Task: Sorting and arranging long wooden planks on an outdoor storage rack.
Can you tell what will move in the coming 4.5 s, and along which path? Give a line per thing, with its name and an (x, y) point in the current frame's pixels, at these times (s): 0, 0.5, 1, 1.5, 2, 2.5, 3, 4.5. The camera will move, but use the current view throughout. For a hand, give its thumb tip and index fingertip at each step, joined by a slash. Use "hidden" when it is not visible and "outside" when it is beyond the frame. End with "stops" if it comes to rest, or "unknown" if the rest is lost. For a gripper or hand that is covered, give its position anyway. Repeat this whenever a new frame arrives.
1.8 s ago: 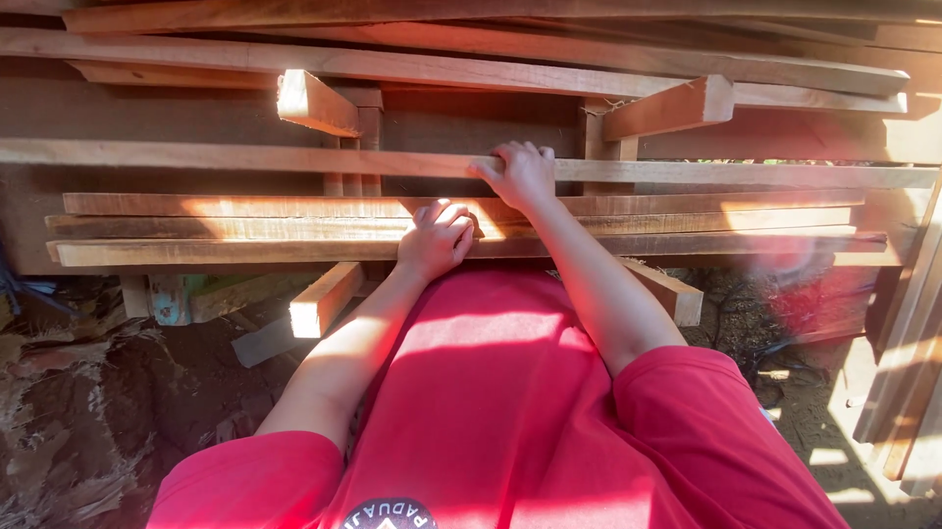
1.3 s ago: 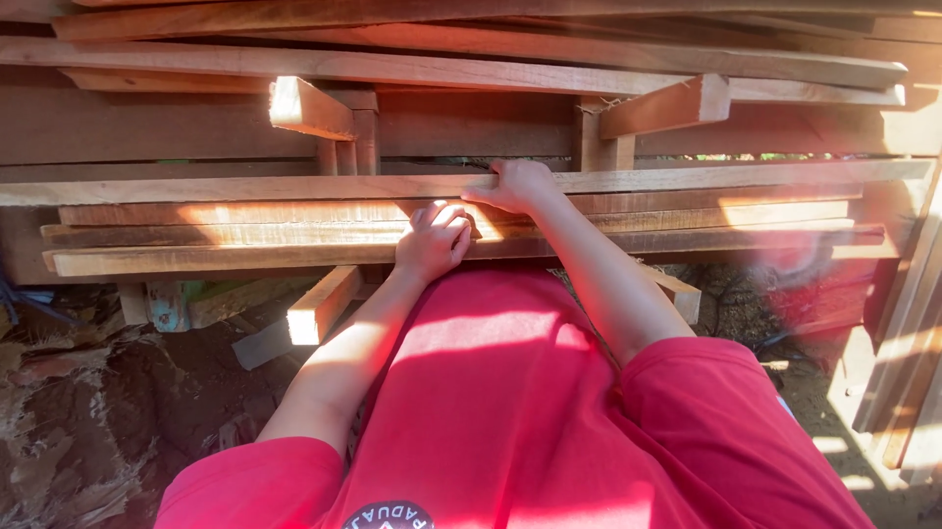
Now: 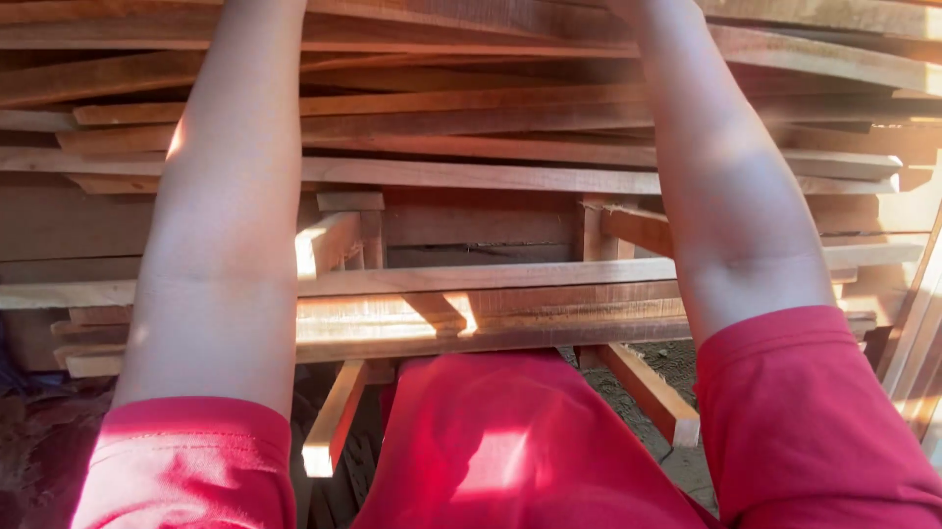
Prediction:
long whitish wooden plank: hidden hidden (475, 88) (481, 256) (461, 232) (465, 241) (468, 290) (466, 352)

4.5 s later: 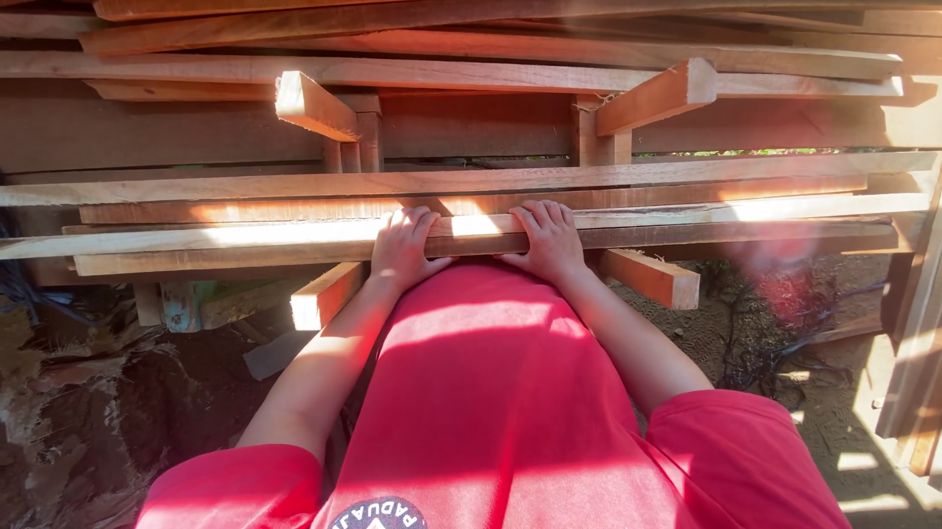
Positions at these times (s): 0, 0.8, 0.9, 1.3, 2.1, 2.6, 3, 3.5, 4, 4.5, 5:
long pale wooden plank: (468, 181) (458, 180) (457, 182) (465, 200) (459, 212) (458, 205) (459, 211) stops
left hand: (447, 260)/(436, 213) (447, 265)/(442, 215) (446, 265)/(442, 217) (446, 265)/(442, 220) (448, 267)/(437, 199) (455, 267)/(443, 192) stops
right hand: (503, 256)/(511, 207) (461, 191)/(486, 179) (467, 198)/(485, 182) (475, 202)/(486, 199) (473, 211)/(494, 202) (474, 215)/(501, 206) (479, 223)/(504, 214) (479, 216)/(504, 205) stops

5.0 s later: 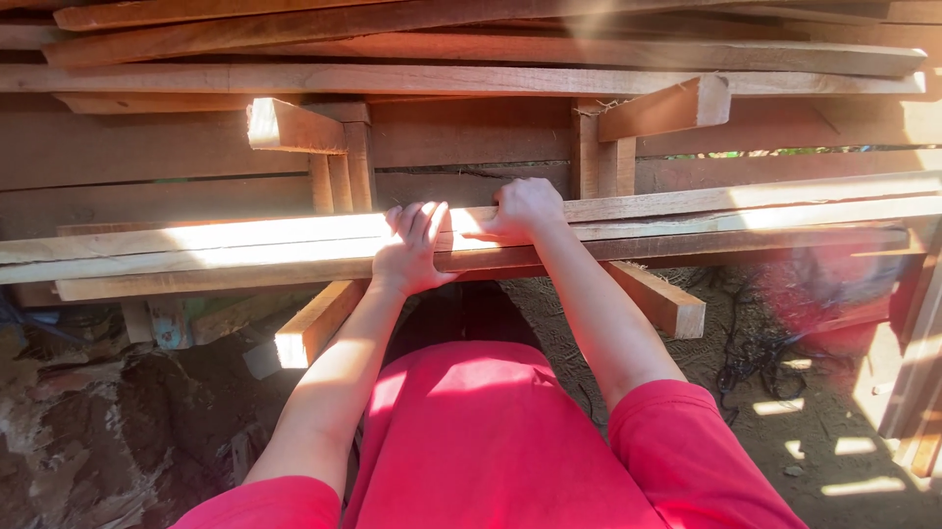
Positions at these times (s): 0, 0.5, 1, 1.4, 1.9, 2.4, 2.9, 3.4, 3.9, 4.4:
left hand: (454, 279)/(442, 204) (455, 277)/(444, 200) (456, 269)/(442, 207) (454, 273)/(448, 213) (463, 264)/(446, 204) (456, 228)/(450, 212) (450, 228)/(446, 206) (451, 233)/(441, 200) (468, 246)/(441, 213) (467, 247)/(443, 206)
right hand: (482, 224)/(506, 215) (482, 226)/(506, 212) (476, 225)/(480, 204) (485, 235)/(485, 212) (486, 232)/(487, 208) (487, 231)/(496, 215) (485, 228)/(481, 200) (483, 215)/(484, 201) stops

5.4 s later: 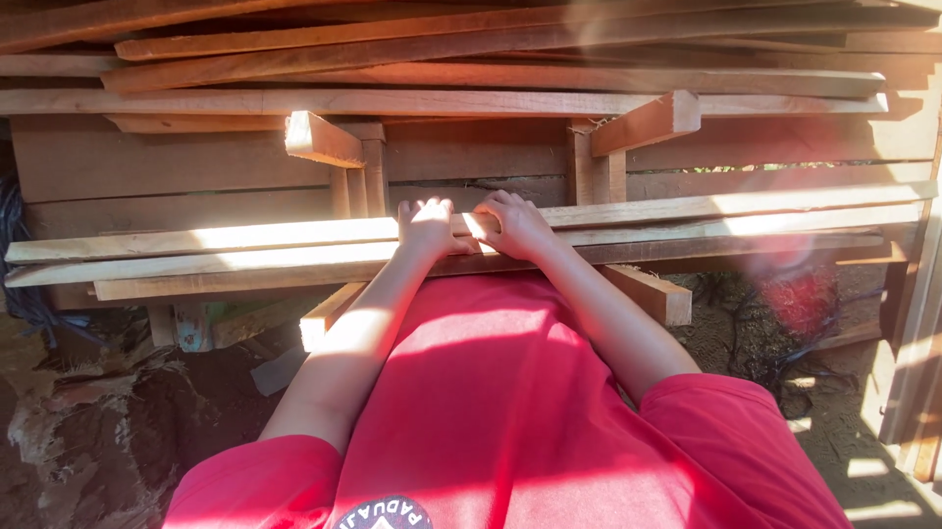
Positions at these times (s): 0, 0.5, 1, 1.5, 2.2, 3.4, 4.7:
long light-tan wooden plank: (446, 103) (446, 103) (446, 103) (446, 103) (445, 83) (472, 95) (464, 182)
left hand: (470, 254)/(447, 214) (469, 248)/(447, 212) (458, 274)/(442, 203) (474, 249)/(442, 200) (436, 84)/(429, 65) (428, 127)/(427, 102) (469, 206)/(449, 177)
right hand: (481, 239)/(477, 211) (480, 228)/(482, 217) (474, 220)/(495, 214) (465, 205)/(490, 208) (493, 70)/(500, 60) (534, 113)/(578, 87) (457, 167)/(468, 150)

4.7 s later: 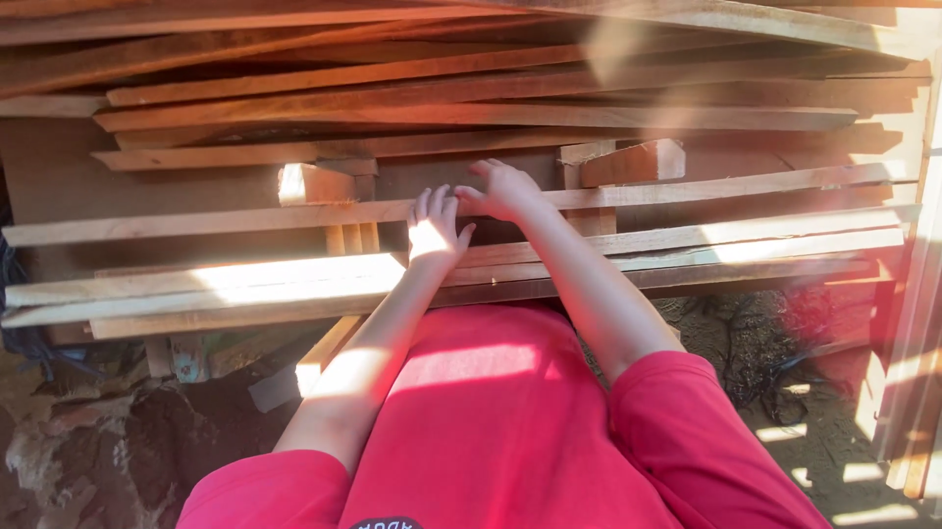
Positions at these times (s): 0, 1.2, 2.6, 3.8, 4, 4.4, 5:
long pale wooden plank: (471, 256) (471, 256) (471, 256) (470, 248) (469, 252) (470, 252) (477, 237)
long light-tan wooden plank: (471, 206) (473, 224) (486, 288) (477, 284) stops
left hand: (475, 229)/(457, 199) (457, 267)/(436, 226) (459, 316)/(457, 289) (452, 311)/(456, 285) (452, 312)/(456, 285) (450, 309)/(454, 285) (457, 302)/(448, 283)
right hand: (464, 193)/(476, 175) (470, 250)/(474, 221) (517, 311)/(524, 283) (477, 260)/(494, 250) (484, 262)/(491, 253) (478, 260)/(483, 239) (515, 297)/(524, 277)

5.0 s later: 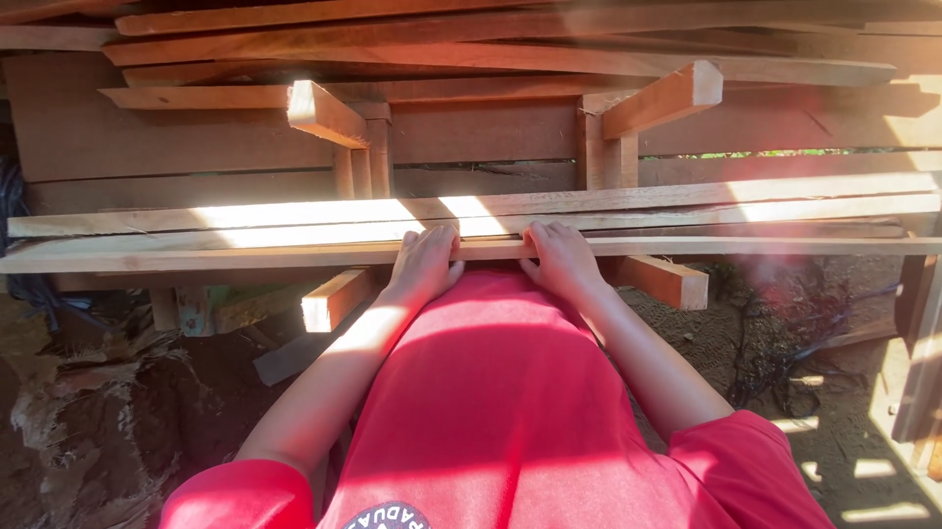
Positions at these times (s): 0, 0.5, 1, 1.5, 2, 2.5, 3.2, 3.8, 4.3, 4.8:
long light-tan wooden plank: (478, 251) (484, 234) (494, 240) (489, 244) (494, 236) (495, 228) (490, 242) (494, 210) stops
left hand: (463, 267)/(455, 247) (467, 251)/(469, 223) (458, 248)/(457, 227) (460, 266)/(459, 236) (461, 257)/(460, 228) (480, 244)/(463, 219) (469, 256)/(465, 238) (476, 234)/(475, 207) stops
right hand: (522, 263)/(532, 241) (524, 257)/(523, 226) (535, 261)/(534, 232) (535, 255)/(532, 228) (535, 249)/(535, 220) (529, 236)/(538, 211) (544, 255)/(543, 236) (533, 230)/(532, 200) (528, 230)/(528, 198) (523, 231)/(528, 204)

